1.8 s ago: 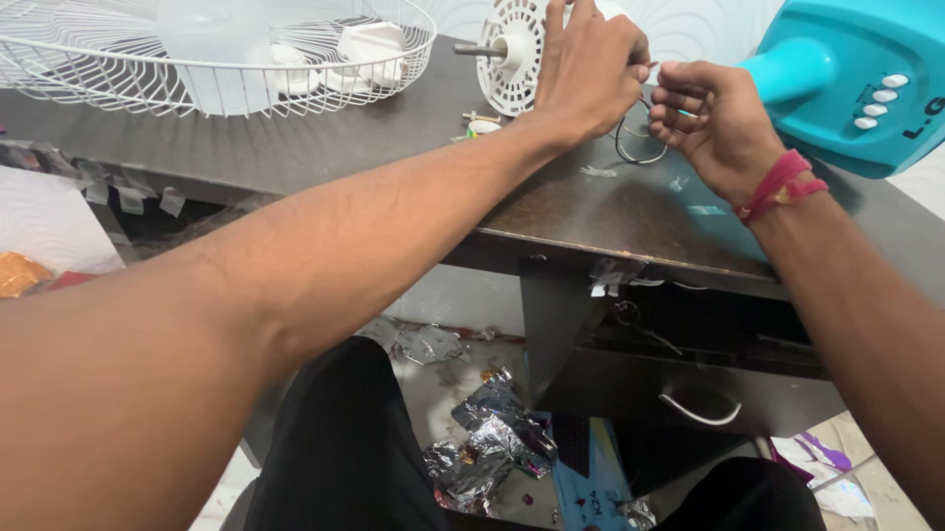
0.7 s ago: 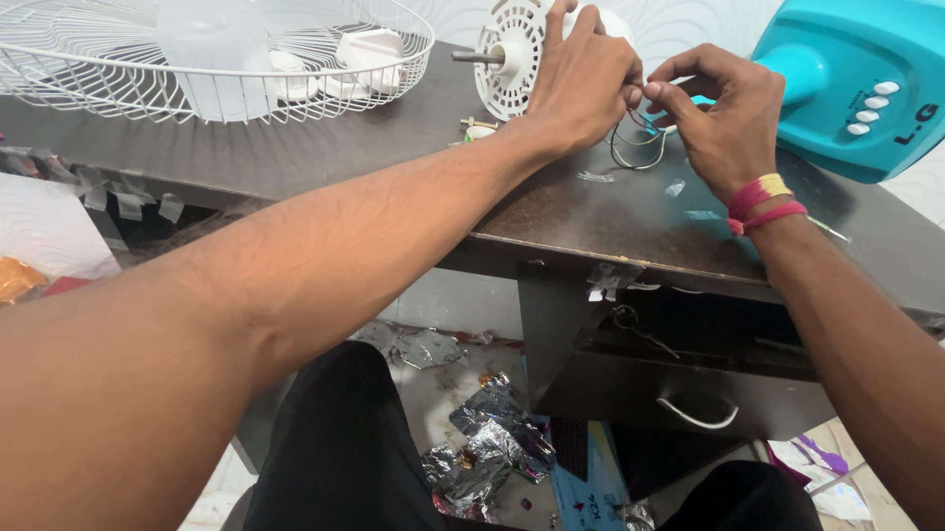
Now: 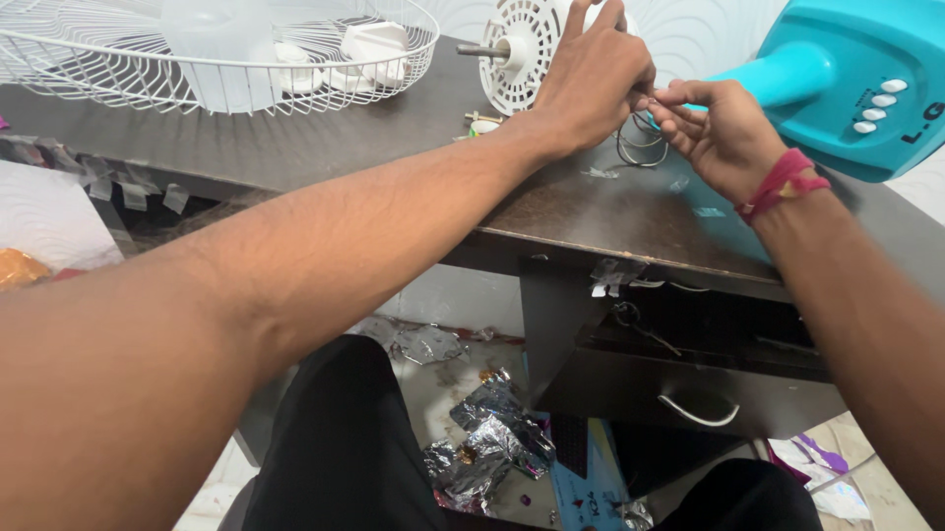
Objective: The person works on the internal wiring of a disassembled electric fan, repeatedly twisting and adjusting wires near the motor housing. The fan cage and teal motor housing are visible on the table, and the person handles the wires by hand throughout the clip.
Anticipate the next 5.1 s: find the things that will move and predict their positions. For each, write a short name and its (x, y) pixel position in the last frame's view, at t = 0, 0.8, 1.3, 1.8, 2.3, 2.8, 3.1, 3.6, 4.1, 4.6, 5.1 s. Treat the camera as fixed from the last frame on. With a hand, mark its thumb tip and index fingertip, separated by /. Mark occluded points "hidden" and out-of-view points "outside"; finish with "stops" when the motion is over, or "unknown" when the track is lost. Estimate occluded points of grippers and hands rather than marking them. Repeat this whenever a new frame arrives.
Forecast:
left hand: (641, 101)/(637, 96) (647, 90)/(643, 82) (645, 80)/(634, 82) (647, 82)/(634, 87) (647, 88)/(634, 85) (646, 89)/(640, 87) (649, 87)/(637, 84) (646, 82)/(634, 81) (649, 83)/(639, 82) (630, 94)/(622, 85) (631, 93)/(623, 88)
right hand: (669, 91)/(660, 93) (670, 94)/(664, 100) (693, 71)/(713, 50) (658, 89)/(661, 75) (656, 87)/(662, 87) (663, 90)/(648, 110) (672, 78)/(654, 113) (657, 96)/(663, 79) (662, 89)/(665, 84) (660, 90)/(668, 92) (655, 87)/(661, 93)

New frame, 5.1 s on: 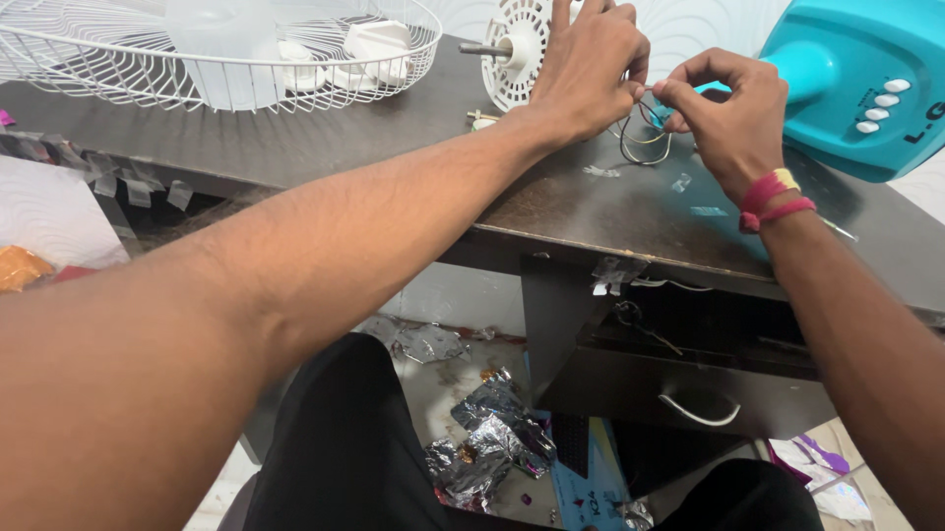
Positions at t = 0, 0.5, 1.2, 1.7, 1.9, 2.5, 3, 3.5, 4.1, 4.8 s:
left hand: (636, 89)/(629, 84) (633, 89)/(632, 81) (639, 92)/(633, 78) (641, 90)/(631, 81) (642, 92)/(630, 82) (638, 86)/(628, 80) (638, 91)/(629, 82) (632, 87)/(625, 68) (621, 94)/(611, 80) (617, 100)/(617, 91)
right hand: (661, 83)/(667, 89) (669, 84)/(658, 89) (653, 92)/(661, 79) (651, 88)/(656, 82) (655, 86)/(655, 95) (711, 47)/(674, 96) (650, 90)/(654, 89) (659, 78)/(653, 83) (663, 95)/(653, 96) (650, 89)/(651, 82)

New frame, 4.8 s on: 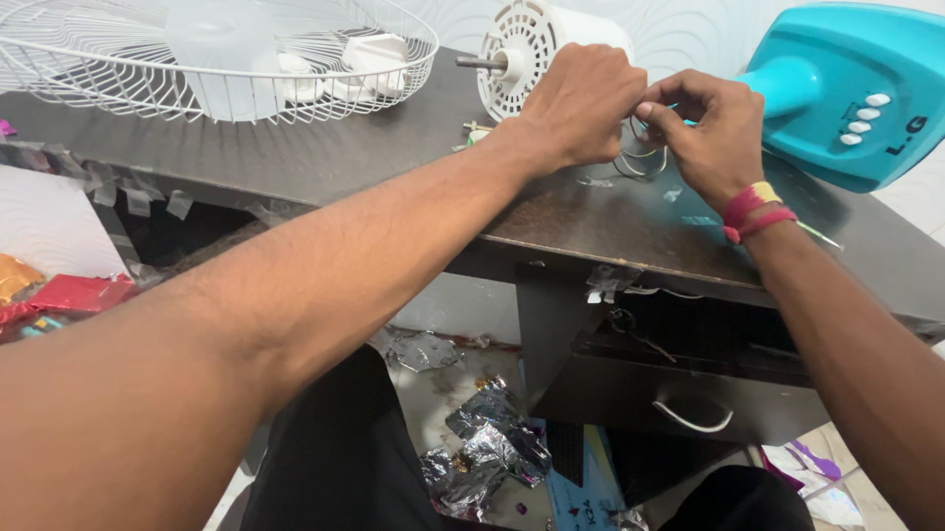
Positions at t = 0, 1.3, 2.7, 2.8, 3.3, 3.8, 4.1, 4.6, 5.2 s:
left hand: (614, 115)/(613, 106) (644, 83)/(639, 75) (639, 86)/(640, 93) (640, 87)/(640, 92) (643, 87)/(639, 91) (655, 114)/(638, 96) (645, 102)/(634, 99) (616, 119)/(640, 70) (646, 92)/(634, 89)
right hand: (646, 105)/(647, 98) (663, 93)/(655, 82) (658, 88)/(654, 79) (656, 85)/(654, 77) (653, 82)/(656, 86) (657, 82)/(656, 91) (662, 79)/(658, 90) (674, 72)/(659, 86) (668, 72)/(658, 84)

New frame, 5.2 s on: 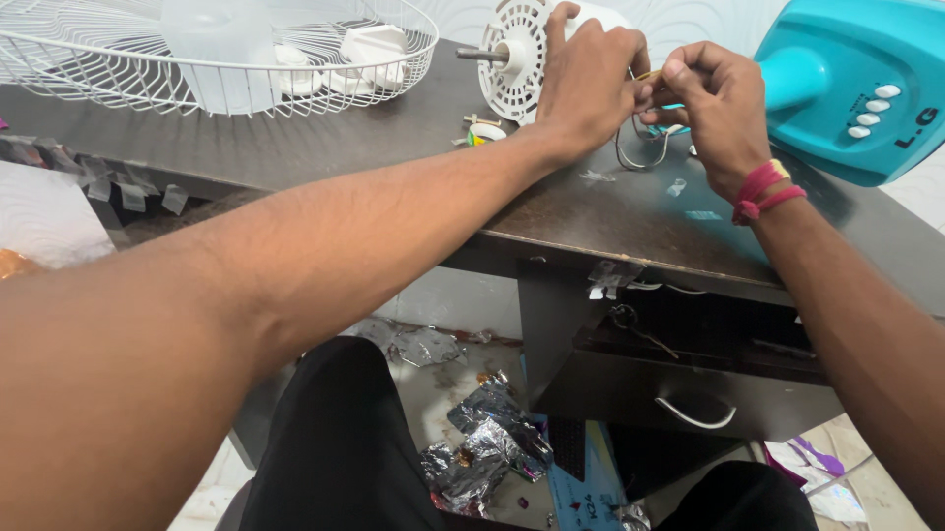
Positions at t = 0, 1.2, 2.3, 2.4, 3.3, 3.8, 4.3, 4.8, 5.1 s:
small piece of clear tape: (676, 187) (674, 187) (656, 77) (657, 67) (656, 54) stops
left hand: (648, 81)/(636, 78) (647, 104)/(643, 95) (642, 57)/(641, 74) (643, 58)/(639, 60) (654, 48)/(642, 60) stops
right hand: (671, 60)/(661, 73) (690, 184)/(689, 194) (670, 73)/(694, 57) (676, 63)/(699, 52) (668, 58)/(681, 59) (661, 56)/(672, 53) (662, 63)/(672, 65) (666, 63)/(683, 61) (659, 62)/(671, 63)

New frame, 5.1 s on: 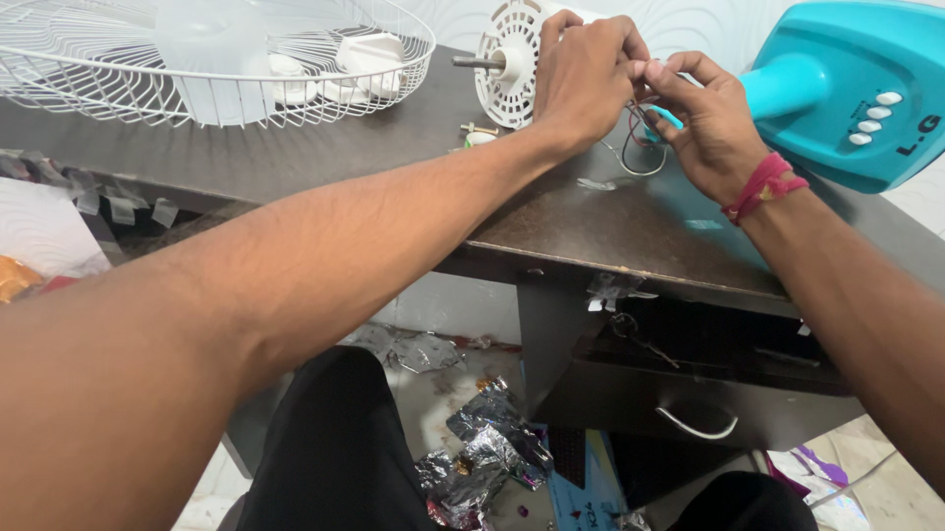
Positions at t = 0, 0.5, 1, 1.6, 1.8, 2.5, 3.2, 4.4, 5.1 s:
left hand: (645, 60)/(638, 69) (654, 71)/(643, 75) (649, 64)/(645, 73) (652, 86)/(645, 87) (649, 84)/(640, 70) (645, 88)/(633, 93) (644, 87)/(639, 94) stops
right hand: (654, 72)/(665, 74) (660, 75)/(677, 64) (692, 62)/(696, 56) (665, 78)/(653, 97) (661, 86)/(650, 92) (655, 89)/(652, 85) (656, 89)/(662, 81) (653, 95)/(668, 74) (651, 94)/(659, 86)

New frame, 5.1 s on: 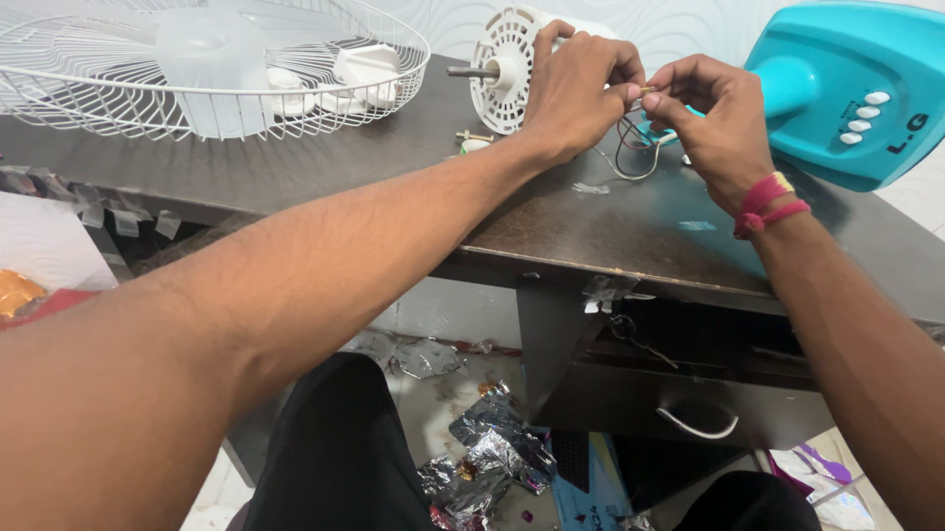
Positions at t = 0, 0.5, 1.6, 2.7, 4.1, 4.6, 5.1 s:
right hand: (643, 98)/(650, 90) (652, 95)/(656, 89) (650, 89)/(651, 106) (651, 90)/(665, 83) (680, 81)/(675, 76) (657, 98)/(649, 110) (652, 93)/(648, 103)

